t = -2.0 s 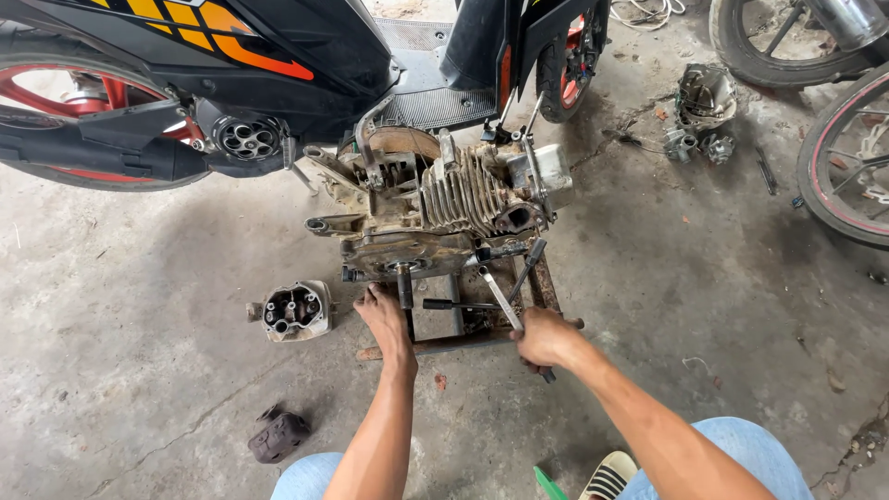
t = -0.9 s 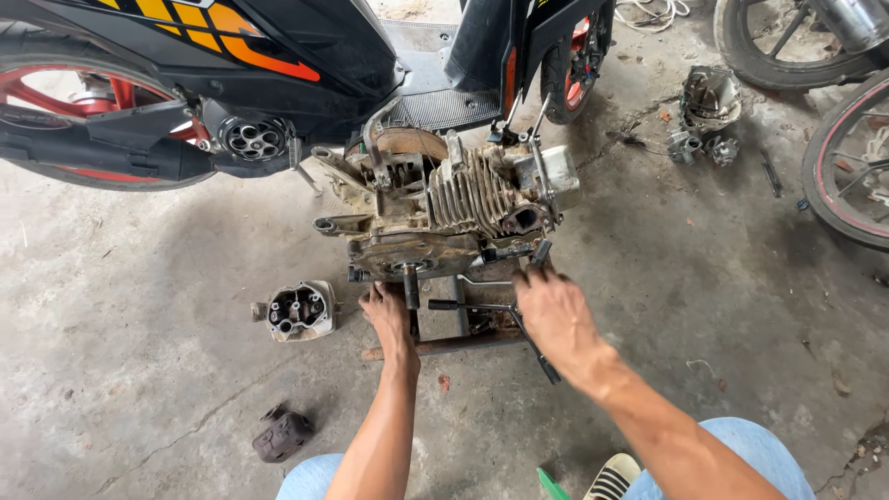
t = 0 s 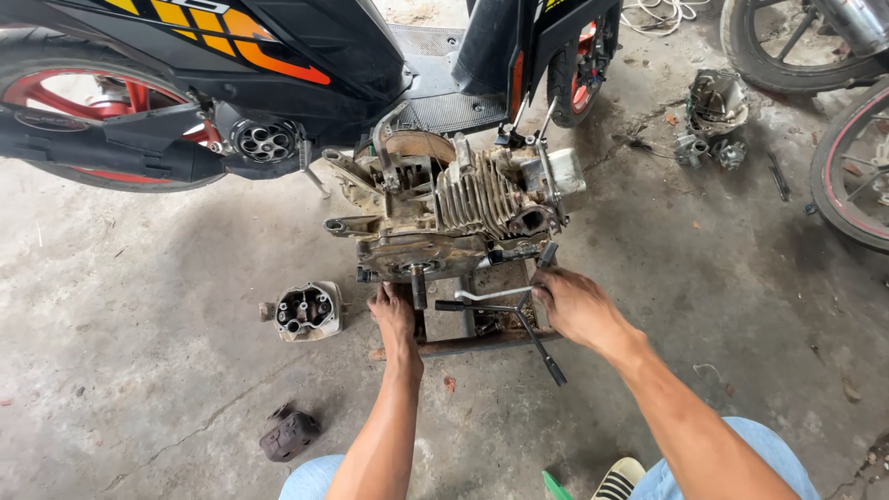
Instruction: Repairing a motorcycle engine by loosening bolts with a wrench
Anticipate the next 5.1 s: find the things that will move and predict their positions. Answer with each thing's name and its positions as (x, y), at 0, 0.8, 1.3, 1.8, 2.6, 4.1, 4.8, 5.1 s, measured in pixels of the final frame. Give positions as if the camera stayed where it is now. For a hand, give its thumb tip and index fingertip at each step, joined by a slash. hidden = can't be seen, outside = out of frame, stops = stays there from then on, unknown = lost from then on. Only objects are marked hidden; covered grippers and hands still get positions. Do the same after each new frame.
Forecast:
silver offset ring wrench: (500, 293) (430, 307) (439, 304) (421, 322) (398, 296) (327, 376) (350, 356) (327, 360)
left hand: (386, 279)/(388, 282) (393, 296)/(389, 288) (400, 298)/(398, 287) (396, 300)/(394, 289) (404, 303)/(403, 290) (353, 347)/(357, 335) (362, 332)/(360, 320) (345, 333)/(348, 325)
right hand: (540, 289)/(533, 280) (460, 328)/(454, 324) (467, 316)/(466, 307) (421, 352)/(428, 335) (395, 307)/(396, 298) (423, 328)/(430, 322) (418, 340)/(420, 352) (438, 365)/(442, 350)

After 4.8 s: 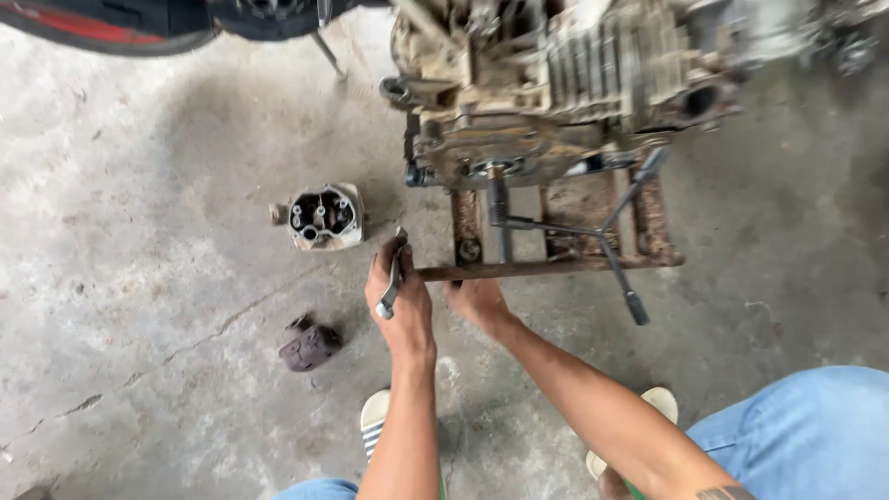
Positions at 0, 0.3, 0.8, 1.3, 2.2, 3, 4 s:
silver offset ring wrench: (393, 275) (370, 276) (391, 279) (453, 254) (462, 225) (477, 231) (460, 252)
left hand: (407, 251)/(404, 240) (390, 251)/(392, 244) (401, 261)/(397, 256) (433, 267)/(427, 251) (428, 225)/(421, 219) (430, 227)/(420, 218) (419, 230)/(414, 228)
right hand: (447, 273)/(448, 285) (470, 296)/(474, 282) (498, 257)/(501, 239) (460, 256)/(458, 252) (472, 223)/(471, 225) (524, 228)/(520, 232) (468, 259)/(473, 256)

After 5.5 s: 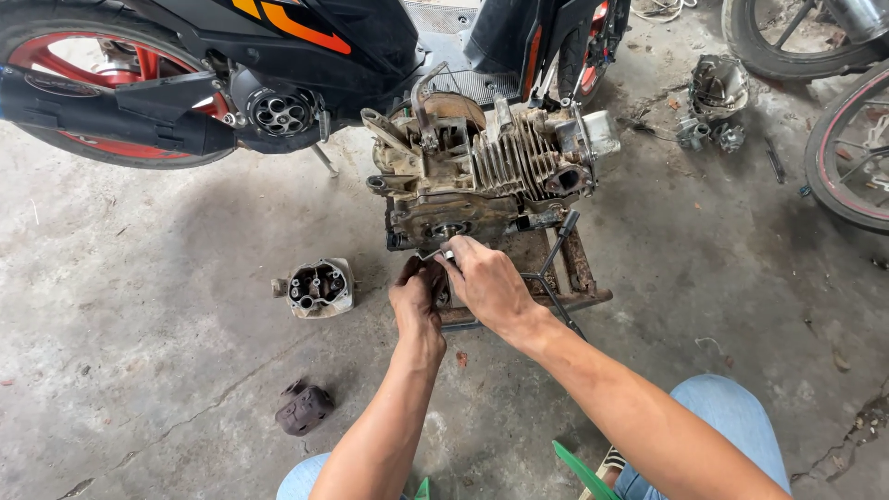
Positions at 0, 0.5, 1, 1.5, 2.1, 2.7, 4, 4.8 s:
silver offset ring wrench: (436, 254) (376, 269) (370, 291) (444, 249) (447, 258) (375, 287) (430, 261) (357, 284)
left hand: (422, 267)/(414, 257) (429, 267)/(414, 253) (428, 263)/(420, 256) (428, 272)/(416, 258) (426, 266)/(413, 250) (407, 271)/(407, 275) (434, 269)/(421, 248) (421, 268)/(410, 256)
right hand: (445, 259)/(446, 252) (373, 273)/(377, 265) (342, 314)/(342, 322) (441, 239)/(438, 245) (443, 254)/(440, 253) (342, 328)/(344, 332) (423, 268)/(423, 257) (369, 285)/(355, 273)

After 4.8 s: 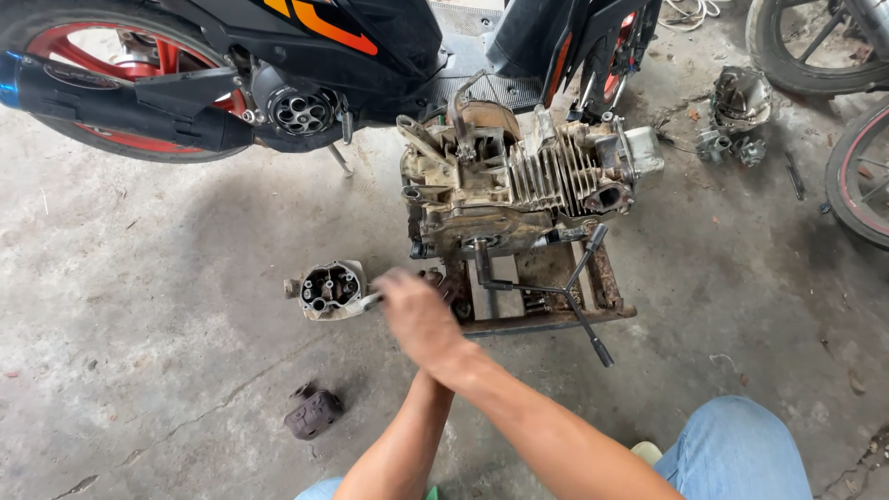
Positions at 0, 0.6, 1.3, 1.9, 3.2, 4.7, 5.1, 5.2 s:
silver offset ring wrench: (375, 297) (458, 269) (400, 291) (466, 260) (464, 268) (470, 277) (467, 265) (467, 255)
left hand: (440, 282)/(429, 269) (460, 278)/(449, 267) (421, 282)/(427, 278) (448, 277)/(430, 263) (465, 287)/(450, 266) stops
right hand: (388, 300)/(374, 287) (446, 271)/(448, 262) (363, 308)/(368, 308) (466, 251)/(464, 252) (458, 273)/(465, 265) (469, 277)/(471, 273) (463, 267)/(464, 257) (458, 255)/(458, 246)

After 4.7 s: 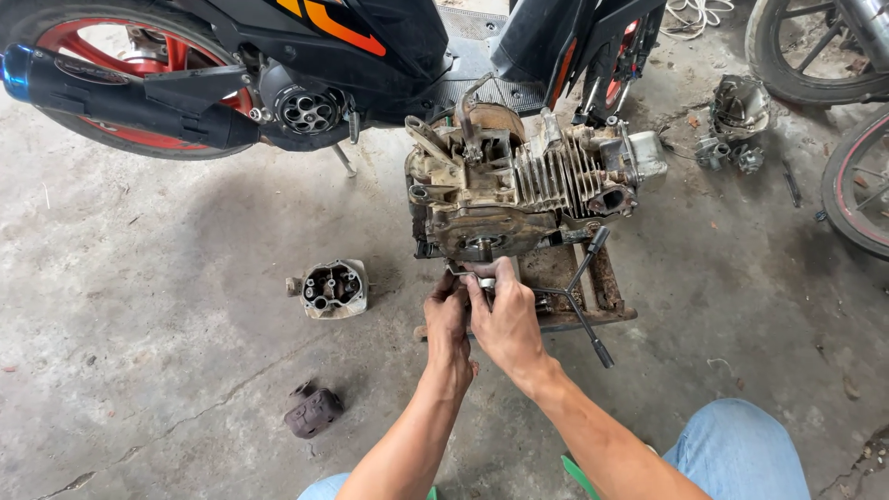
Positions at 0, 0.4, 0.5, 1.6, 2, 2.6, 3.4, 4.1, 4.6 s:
silver offset ring wrench: (472, 278) (470, 265) (470, 255) (411, 299) (467, 260) (467, 266) (410, 299) (430, 259) (413, 292)
right hand: (473, 277)/(474, 273) (467, 267)/(468, 257) (462, 255)/(462, 246) (390, 317)/(379, 311) (469, 260)/(469, 252) (466, 268)/(466, 257) (377, 323)/(378, 333) (416, 262)/(415, 259) (370, 312)/(369, 318)

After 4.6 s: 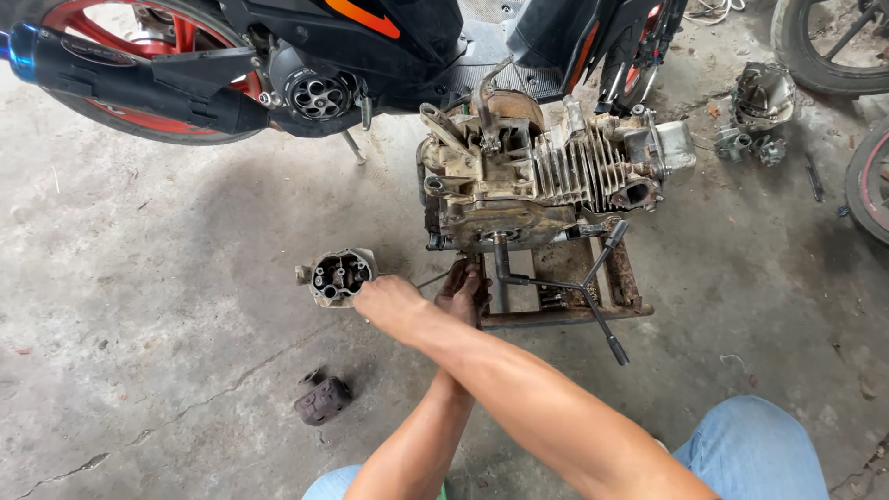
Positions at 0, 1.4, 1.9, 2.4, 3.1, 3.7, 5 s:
silver offset ring wrench: (421, 285) (584, 270) (518, 271) (571, 273) (595, 258) (528, 284) (580, 254)
left hand: (474, 271)/(463, 264) (556, 276)/(530, 251) (531, 284)/(518, 264) (562, 284)/(536, 263) (563, 260)/(536, 242) (527, 287)/(545, 273) (450, 254)/(450, 256)
right hand: (377, 304)/(376, 310) (606, 271)/(601, 270) (530, 277)/(534, 256) (576, 280)/(578, 273) (628, 263)/(623, 260) (538, 295)/(534, 284) (606, 274)/(592, 280)

